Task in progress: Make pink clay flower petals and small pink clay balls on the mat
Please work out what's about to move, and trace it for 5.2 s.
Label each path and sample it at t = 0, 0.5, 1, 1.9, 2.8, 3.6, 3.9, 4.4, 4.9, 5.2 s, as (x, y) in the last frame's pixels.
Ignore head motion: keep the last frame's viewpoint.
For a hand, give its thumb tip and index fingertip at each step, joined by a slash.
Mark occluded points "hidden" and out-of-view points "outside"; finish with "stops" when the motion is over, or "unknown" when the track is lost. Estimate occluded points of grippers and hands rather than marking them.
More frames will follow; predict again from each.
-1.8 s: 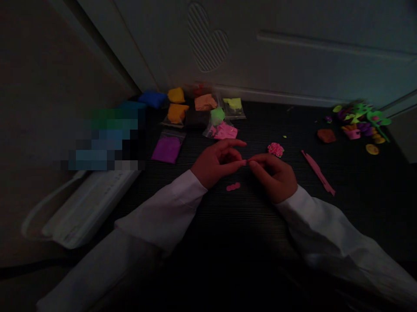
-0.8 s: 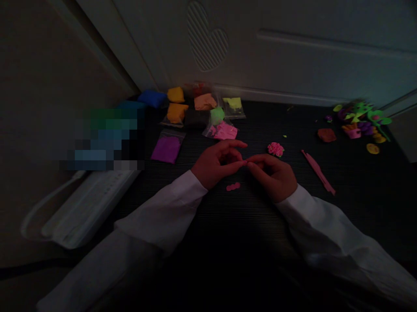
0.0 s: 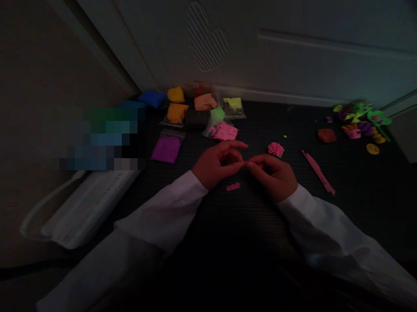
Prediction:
small pink clay petal: (246, 164) (246, 163) (246, 165) (244, 174) (245, 169) (245, 168) (249, 170) (250, 171) (247, 164) (246, 166)
right hand: (249, 167)/(248, 165) (251, 166)/(250, 163) (249, 167)/(247, 165) (248, 176)/(248, 177) (251, 171)/(248, 168) (248, 171)/(248, 170) (251, 173)/(250, 172) (252, 173)/(251, 173) (249, 169)/(248, 168) (248, 169)/(249, 166)

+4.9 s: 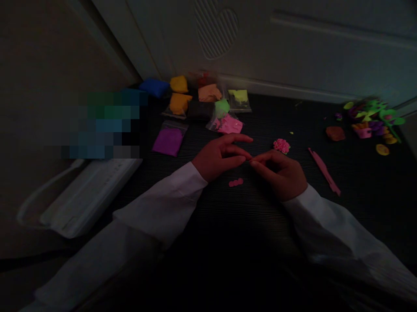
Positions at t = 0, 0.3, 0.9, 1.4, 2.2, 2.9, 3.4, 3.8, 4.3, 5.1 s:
small pink clay petal: (251, 159) (251, 161) (249, 162) (250, 163) (247, 178) stops
left hand: (246, 161)/(251, 141) (248, 164)/(252, 141) (247, 163)/(253, 141) (247, 164)/(252, 141) (245, 162)/(252, 142) (239, 166)/(249, 147) (241, 173)/(252, 152) (240, 173)/(252, 153) (243, 177)/(252, 153) (246, 179)/(252, 150)
right hand: (254, 165)/(252, 164) (253, 165)/(253, 162) (254, 165)/(252, 163) (253, 165)/(253, 165) (251, 177)/(253, 178) (248, 179)/(251, 181) stops

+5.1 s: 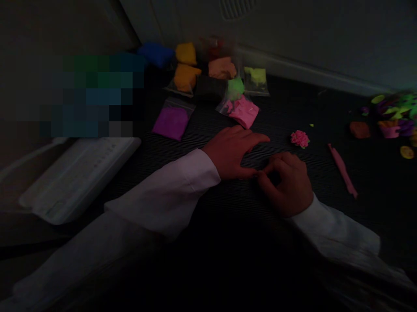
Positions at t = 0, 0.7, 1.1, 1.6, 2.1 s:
left hand: (259, 173)/(269, 141) (255, 160)/(267, 138) (255, 157)/(265, 136) (255, 145)/(262, 128) (249, 162)/(254, 143)
right hand: (260, 175)/(265, 176) (263, 174)/(268, 170) (261, 175)/(267, 170) (262, 174)/(267, 169) (279, 163)/(278, 163)

